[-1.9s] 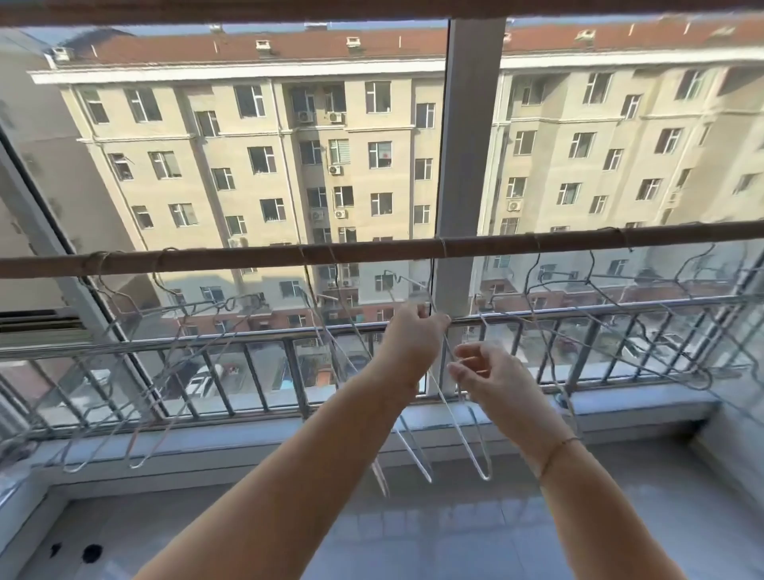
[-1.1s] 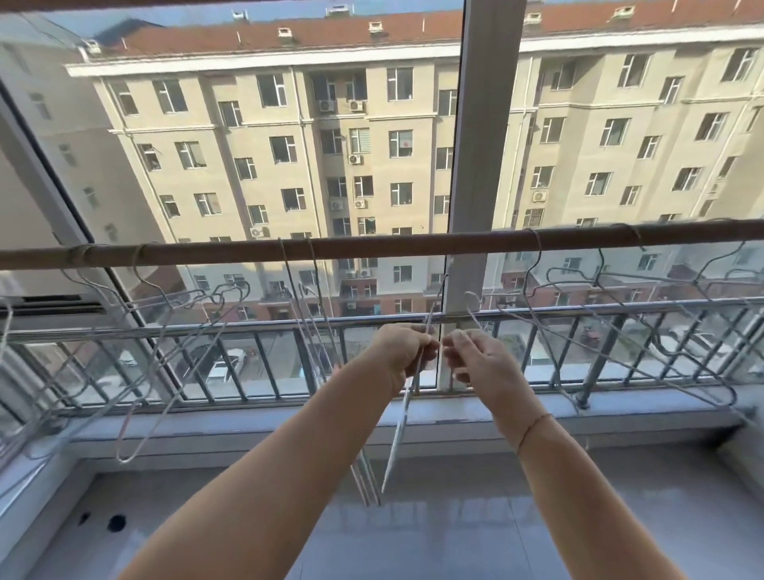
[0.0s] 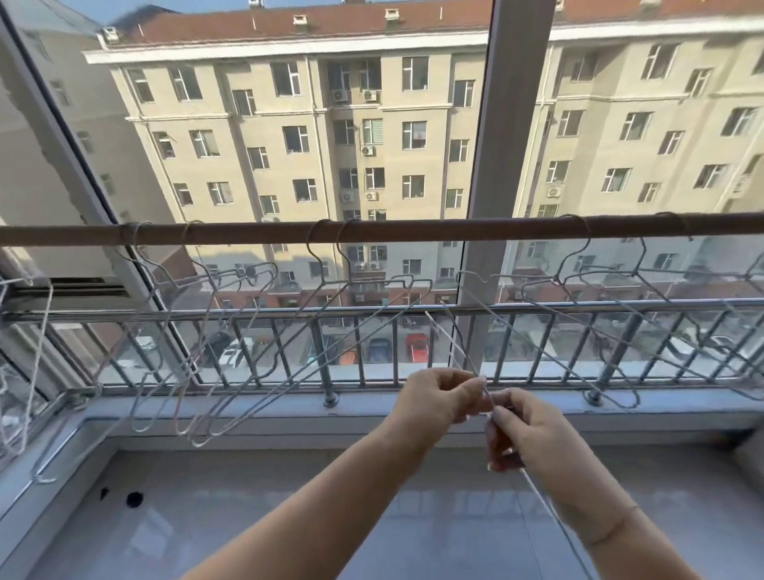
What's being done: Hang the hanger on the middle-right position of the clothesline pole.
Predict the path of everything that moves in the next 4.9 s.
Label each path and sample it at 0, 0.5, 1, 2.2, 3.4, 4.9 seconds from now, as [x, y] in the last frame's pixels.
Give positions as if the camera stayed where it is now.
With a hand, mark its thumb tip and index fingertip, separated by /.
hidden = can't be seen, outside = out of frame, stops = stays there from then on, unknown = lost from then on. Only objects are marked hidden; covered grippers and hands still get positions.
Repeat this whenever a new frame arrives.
thin wire hanger: [492, 419] [453, 373] [374, 359] [511, 319] stops
thin wire hanger: [657, 317] [657, 317] [657, 317] [660, 321] [602, 406] [591, 341]
left hand: [484, 380]/[488, 386] [447, 312]/[461, 312] [377, 306]/[390, 305] [688, 307]/[680, 306] [608, 374]/[627, 375] [620, 287]/[604, 277]
right hand: [493, 407]/[476, 409] [444, 336]/[429, 335] [375, 323]/[363, 330] [726, 338]/[710, 331] [645, 380]/[624, 352] [630, 311]/[612, 329]

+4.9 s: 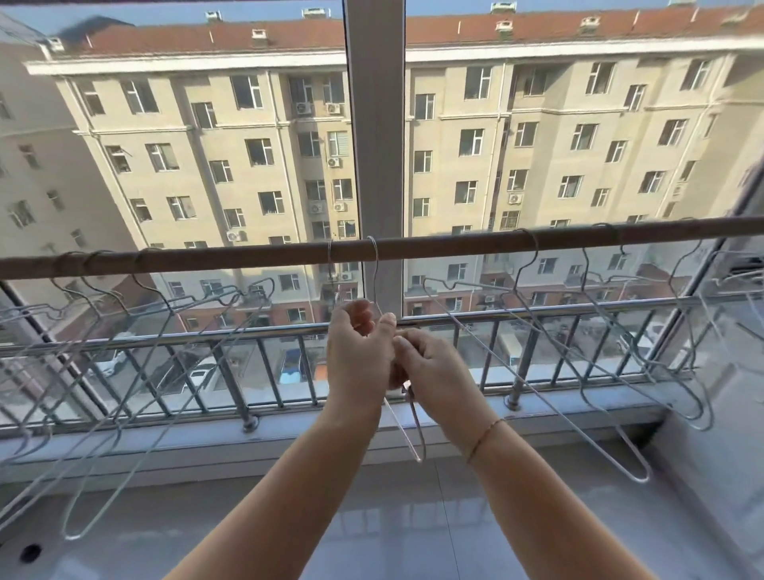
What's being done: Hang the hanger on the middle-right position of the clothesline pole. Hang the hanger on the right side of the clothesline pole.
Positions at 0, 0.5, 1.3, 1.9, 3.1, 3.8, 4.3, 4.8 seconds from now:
thin wire hanger: [384, 365] [369, 345] stops
thin wire hanger: [597, 332] [597, 332] [670, 309] [623, 361] [691, 385] [618, 334] [572, 333] [562, 335]
left hand: [386, 313]/[375, 302] [490, 300]/[487, 283] [605, 286]/[615, 282] [577, 339]/[586, 333] [642, 345]/[634, 351] [574, 298]/[591, 303] [552, 297]/[559, 298] [543, 302]/[563, 312]
right hand: [395, 336]/[378, 355] [553, 317]/[542, 304] [626, 328]/[614, 325] [612, 355]/[597, 341] [641, 369]/[630, 370] [580, 321]/[573, 323] [559, 316]/[547, 321] [547, 323]/[536, 329]

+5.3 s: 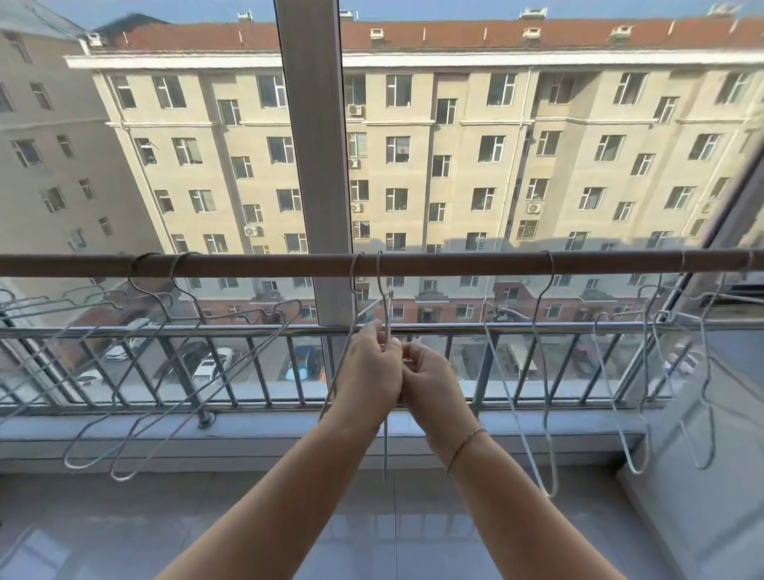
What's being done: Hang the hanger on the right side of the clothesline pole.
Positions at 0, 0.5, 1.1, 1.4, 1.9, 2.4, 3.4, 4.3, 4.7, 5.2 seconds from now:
thin wire hanger: [387, 365] [406, 355] stops
thin wire hanger: [633, 359] [633, 359] [649, 359] [658, 338] [599, 363] [604, 407] [655, 366] [603, 359] [642, 363] [643, 367]
left hand: [396, 335]/[388, 318] [477, 348]/[419, 282] [633, 331]/[634, 337] [636, 301]/[649, 305] [600, 332]/[605, 333] [589, 385]/[606, 385] [638, 304]/[641, 316] [588, 299]/[576, 302] [578, 299]/[549, 294] [577, 304]/[536, 292]
right hand: [382, 356]/[376, 364] [532, 337]/[525, 318] [633, 360]/[633, 336] [648, 316]/[631, 307] [623, 339]/[612, 331] [626, 389]/[606, 383] [656, 334]/[636, 339] [606, 330]/[593, 333] [634, 338]/[625, 341] [629, 335]/[617, 337]

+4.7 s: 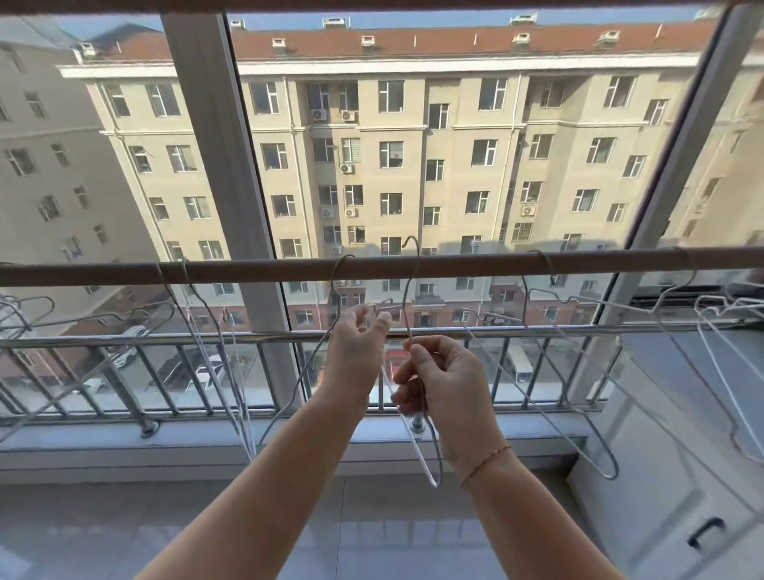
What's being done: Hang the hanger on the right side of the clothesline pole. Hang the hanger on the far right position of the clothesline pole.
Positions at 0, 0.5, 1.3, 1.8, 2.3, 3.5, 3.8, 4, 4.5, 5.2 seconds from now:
thin wire hanger: [412, 371] [411, 373] [361, 357] stops
thin wire hanger: [531, 365] [531, 365] [531, 365] [552, 370] [536, 403] [506, 397] [482, 371] [469, 368] [457, 378] hidden
left hand: [382, 307]/[372, 302] [382, 312]/[361, 300] [377, 343]/[339, 308] [538, 340]/[544, 347] [524, 375]/[526, 376] [485, 331]/[496, 344] [453, 311]/[465, 326] [441, 317]/[454, 327] [434, 347]/[444, 356] [700, 353]/[708, 326]
right hand: [413, 345]/[402, 349] [408, 342]/[398, 345] [424, 348]/[424, 334] [531, 365]/[521, 363] [551, 384]/[545, 375] [494, 375]/[482, 376] [458, 343]/[446, 346] [448, 348]/[438, 351] [443, 370]/[433, 371] outside

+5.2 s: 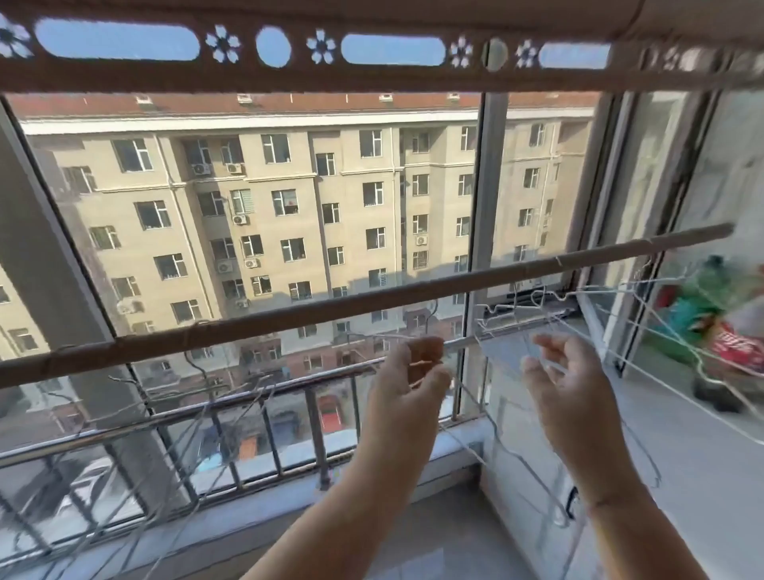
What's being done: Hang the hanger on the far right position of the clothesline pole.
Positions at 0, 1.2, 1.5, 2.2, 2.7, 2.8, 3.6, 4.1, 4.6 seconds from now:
thin wire hanger: hidden [520, 364] [503, 403] [527, 425] [539, 368] [520, 359] [469, 359] stops
thin wire hanger: hidden [622, 339] [622, 339] [622, 339] [622, 339] [622, 339] [622, 339] [593, 339] [575, 368]
left hand: [445, 365]/[450, 340] [509, 346]/[511, 337] [502, 395]/[513, 385] [518, 394]/[508, 399] [529, 321]/[532, 330] [513, 308]/[516, 316] [575, 314]/[546, 305] [560, 310]/[574, 310] [537, 333]/[546, 334]
right hand: [524, 353]/[528, 334] [531, 369]/[525, 357] [543, 388]/[527, 367] [561, 424]/[562, 436] [543, 341]/[531, 346] [526, 325]/[514, 331] [601, 324]/[595, 312] [584, 339]/[575, 339] [576, 355]/[563, 358]

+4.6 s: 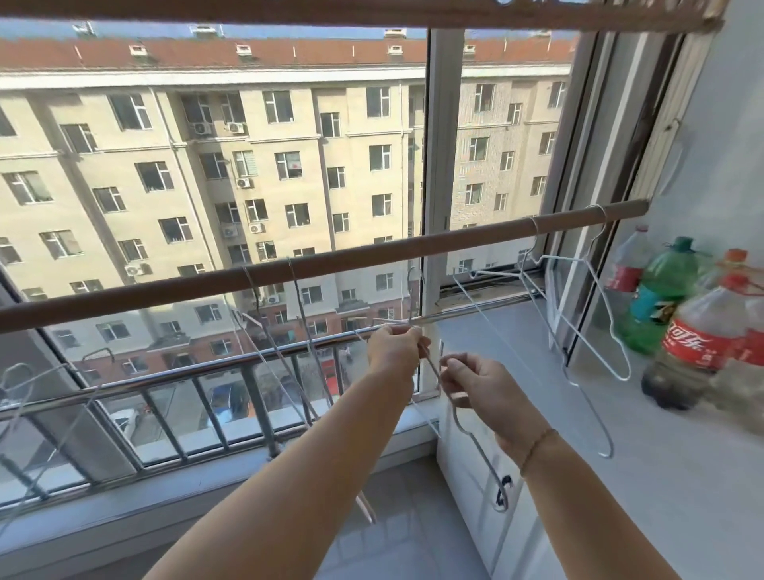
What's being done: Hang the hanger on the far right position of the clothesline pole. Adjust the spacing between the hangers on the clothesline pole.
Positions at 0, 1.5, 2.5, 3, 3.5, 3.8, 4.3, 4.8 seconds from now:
thin wire hanger: [432, 377] [505, 380] [450, 390] [459, 381] [456, 367] [418, 363] [380, 374] [380, 353]
left hand: [418, 330]/[423, 332] [478, 357]/[480, 377] [444, 362]/[456, 363] [451, 349]/[463, 351] [429, 327]/[451, 326] [389, 321]/[410, 317] [369, 325]/[355, 319] [564, 281]/[572, 262]
right hand: [448, 359]/[436, 361] [524, 372]/[522, 381] [535, 403]/[513, 372] [558, 398]/[543, 371] [491, 404]/[473, 406] [460, 398]/[438, 403] [415, 400]/[398, 406] [679, 274]/[671, 259]

